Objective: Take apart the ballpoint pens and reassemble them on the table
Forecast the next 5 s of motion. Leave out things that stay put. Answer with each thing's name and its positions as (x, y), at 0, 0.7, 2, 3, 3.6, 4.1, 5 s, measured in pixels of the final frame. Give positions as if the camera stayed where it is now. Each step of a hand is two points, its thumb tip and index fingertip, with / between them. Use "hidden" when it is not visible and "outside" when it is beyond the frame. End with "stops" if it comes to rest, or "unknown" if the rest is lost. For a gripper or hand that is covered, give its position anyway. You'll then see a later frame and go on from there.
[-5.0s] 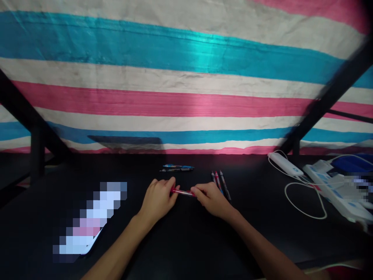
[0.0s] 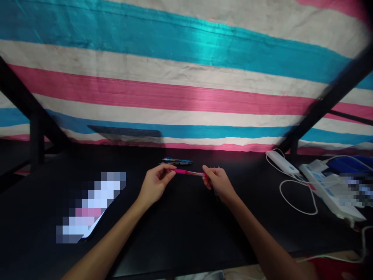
pink ballpoint pen: (189, 173) (189, 171) (189, 171) (193, 170) (196, 174) (207, 170) (202, 162)
left hand: (176, 172)/(176, 169) (174, 171)/(174, 168) (175, 170)/(174, 168) (176, 171)/(179, 183) (183, 182)/(184, 188) (189, 189)/(190, 185) (179, 180)/(178, 185)
right hand: (204, 165)/(205, 181) (201, 175)/(202, 169) (198, 176)/(199, 173) (205, 170)/(206, 176) (208, 165)/(214, 180) (215, 149)/(210, 159) (215, 136)/(213, 151)

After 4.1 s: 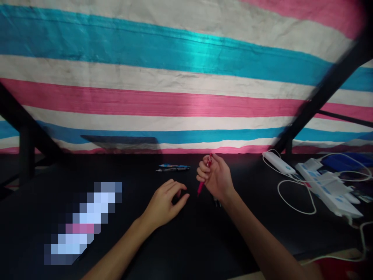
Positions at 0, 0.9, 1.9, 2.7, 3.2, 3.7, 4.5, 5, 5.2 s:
pink ballpoint pen: (204, 176) (198, 169) (220, 167) (222, 184) (221, 185) (222, 186) stops
gray ballpoint pen: (171, 170) (171, 170) (171, 170) (175, 171) (176, 173) (176, 176) (174, 175) (178, 178) (182, 175)
left hand: (187, 196)/(188, 191) (177, 187)/(176, 193) (171, 185)/(175, 174) (168, 181)/(169, 174) (167, 181)/(170, 178) (166, 182)/(171, 179) (183, 186)/(183, 182) (175, 180)/(173, 175) (172, 178)/(171, 173)
right hand: (211, 154)/(206, 164) (210, 141)/(209, 156) (218, 155)/(216, 152) (219, 175)/(216, 173) (217, 177)/(215, 173) (218, 174)/(217, 172) (184, 183)/(182, 180) (190, 182)/(188, 180) (196, 178)/(195, 173)

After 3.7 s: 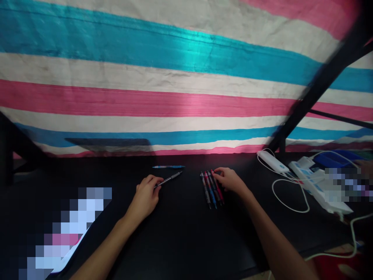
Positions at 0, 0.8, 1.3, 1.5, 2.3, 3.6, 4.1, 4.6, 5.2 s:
gray ballpoint pen: (168, 180) (165, 180) (170, 182) (175, 179) (175, 180) (173, 185) (176, 181) stops
left hand: (160, 186)/(165, 182) (176, 189)/(177, 185) (168, 183)/(167, 178) (165, 181)/(164, 176) (164, 181)/(164, 181) (169, 188)/(167, 186) (160, 181)/(161, 188) (160, 180)/(161, 183) (162, 180)/(164, 181)
right hand: (213, 175)/(213, 173) (177, 187)/(176, 183) (184, 185)/(182, 183) (190, 181)/(189, 176) (194, 175)/(195, 185) (188, 187)/(183, 181) (193, 180)/(189, 178) (194, 181)/(193, 174) (193, 182)/(192, 176)

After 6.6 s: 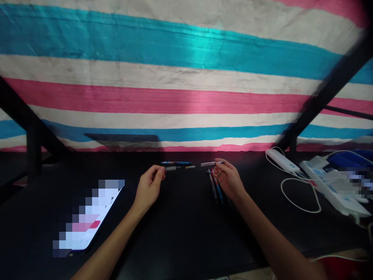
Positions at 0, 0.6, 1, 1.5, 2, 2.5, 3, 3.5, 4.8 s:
gray ballpoint pen: (181, 168) (182, 168) (184, 170) (188, 173) (188, 176) (187, 175) (186, 176) (187, 176) (190, 175)
left hand: (164, 168)/(165, 176) (164, 168)/(165, 176) (166, 169)/(167, 176) (173, 175)/(174, 174) (174, 178)/(175, 174) (173, 176)/(173, 173) (173, 176)/(174, 173) (174, 177)/(174, 174) (176, 177)/(177, 175)
right hand: (216, 163)/(216, 160) (213, 166)/(213, 162) (211, 167)/(210, 165) (202, 175)/(202, 171) (205, 167)/(203, 181) (204, 171)/(201, 169) (201, 177)/(202, 167) (201, 175)/(197, 174) (205, 172)/(206, 182)

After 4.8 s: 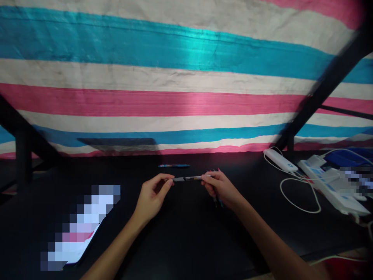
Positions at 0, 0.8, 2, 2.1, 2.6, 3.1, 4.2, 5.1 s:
gray ballpoint pen: (188, 179) (186, 182) (205, 181) (209, 175) (205, 176) (205, 178) (235, 176) (227, 185)
left hand: (173, 181)/(175, 179) (169, 179)/(167, 194) (191, 203)/(191, 200) (192, 203)/(190, 197) (181, 189)/(179, 192) (180, 189)/(178, 193) (175, 186)/(176, 185) (176, 171)/(180, 170)
right hand: (203, 176)/(204, 185) (199, 183)/(201, 189) (213, 162)/(210, 164) (215, 159)/(213, 158) (210, 151)/(212, 162) (208, 151)/(211, 163) (226, 165)/(227, 168) (220, 169)/(220, 167)

